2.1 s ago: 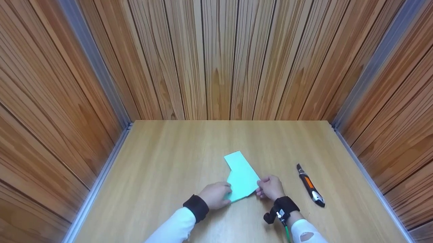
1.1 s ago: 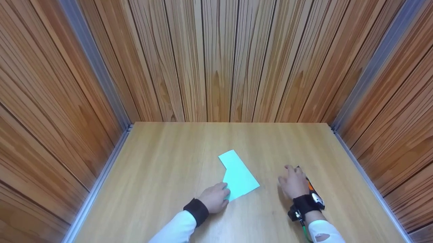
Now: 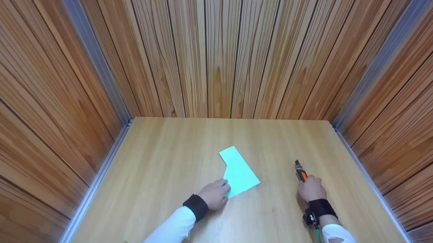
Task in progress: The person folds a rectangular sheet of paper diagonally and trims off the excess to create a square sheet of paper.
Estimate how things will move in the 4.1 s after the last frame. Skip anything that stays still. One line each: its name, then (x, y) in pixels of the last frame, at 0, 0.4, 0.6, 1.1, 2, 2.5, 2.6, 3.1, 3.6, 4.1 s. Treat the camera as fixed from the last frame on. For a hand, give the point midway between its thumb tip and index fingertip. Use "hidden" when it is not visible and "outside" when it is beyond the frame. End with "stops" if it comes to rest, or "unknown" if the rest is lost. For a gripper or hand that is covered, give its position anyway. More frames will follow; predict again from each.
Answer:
orange and black utility knife: (306, 180) (289, 184) (282, 186) (274, 191) (269, 189) (270, 188) stops
right hand: (308, 182) (290, 187) (281, 190) (273, 194) (268, 193) stops

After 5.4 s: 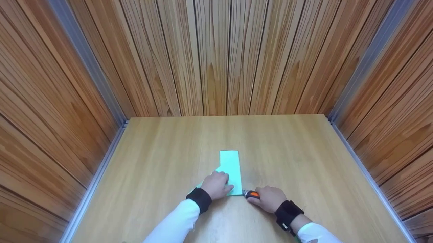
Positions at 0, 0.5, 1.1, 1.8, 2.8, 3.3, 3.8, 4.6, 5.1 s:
orange and black utility knife: (257, 195) (258, 195) (256, 194) (257, 194) (257, 190) (255, 188) (255, 187) (253, 184) (253, 182)
right hand: (257, 200) (257, 200) (255, 198) (256, 197) (256, 194) (255, 192) (255, 191) (254, 188) (254, 186)

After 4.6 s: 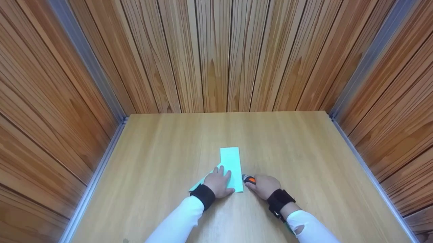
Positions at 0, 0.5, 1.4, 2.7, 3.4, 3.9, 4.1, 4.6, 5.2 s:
mint green paper sheet: (231, 171) (231, 172) (231, 172) (231, 172) (231, 189) stops
left hand: (235, 180) (235, 181) (235, 180) (235, 181) (236, 195) (237, 189) stops
right hand: (255, 185) (255, 183) (255, 180) (253, 176) (256, 191) (255, 190) (256, 190) (255, 187) (254, 186)

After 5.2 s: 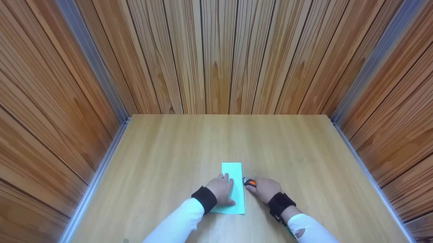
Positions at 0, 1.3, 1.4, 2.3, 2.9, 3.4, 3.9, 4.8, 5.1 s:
orange and black utility knife: (254, 184) (255, 180) (254, 179) (254, 176) (255, 175) (255, 175) (255, 174) (267, 171) (285, 167)
right hand: (255, 189) (256, 184) (255, 184) (256, 181) (255, 179) (255, 176) (256, 176) (268, 171) (288, 170)

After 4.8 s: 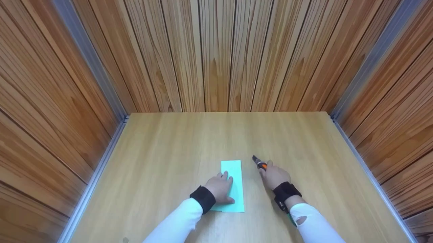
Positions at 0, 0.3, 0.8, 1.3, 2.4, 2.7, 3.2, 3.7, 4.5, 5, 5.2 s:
mint green paper sheet: (229, 192) (229, 192) (229, 192) (229, 192) (223, 192) (223, 192) (221, 186) (224, 183) (232, 179) (236, 175) (235, 174)
orange and black utility knife: (267, 169) (284, 165) (307, 171) (309, 173) (309, 177) stops
narrow mint green paper strip: (234, 185) (234, 185) (234, 185) (234, 185) (234, 185) (232, 184) (231, 177) (234, 173) (256, 169) (274, 170) (277, 171)
right hand: (268, 169) (287, 167) (308, 171) (311, 174) (253, 171) (235, 182) (228, 187) (229, 185) (250, 178) (268, 180) (272, 180)

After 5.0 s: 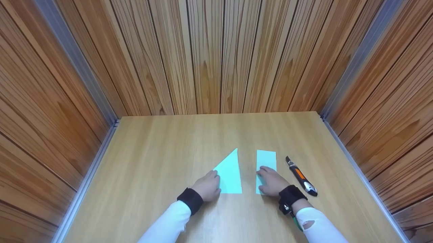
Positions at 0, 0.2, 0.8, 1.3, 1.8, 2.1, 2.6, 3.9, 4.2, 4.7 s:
mint green paper sheet: (229, 176) (228, 176) (228, 176) (226, 176) (226, 175) (227, 177) (224, 167) (224, 177) stops
left hand: (222, 183) (223, 182) (216, 192) (216, 193) (217, 185) (213, 177) (211, 165) (207, 179) (208, 180) (224, 179)
right hand: (261, 180) (265, 180) (247, 172) (240, 172) (238, 173) (244, 174) (240, 167) (249, 187) stops

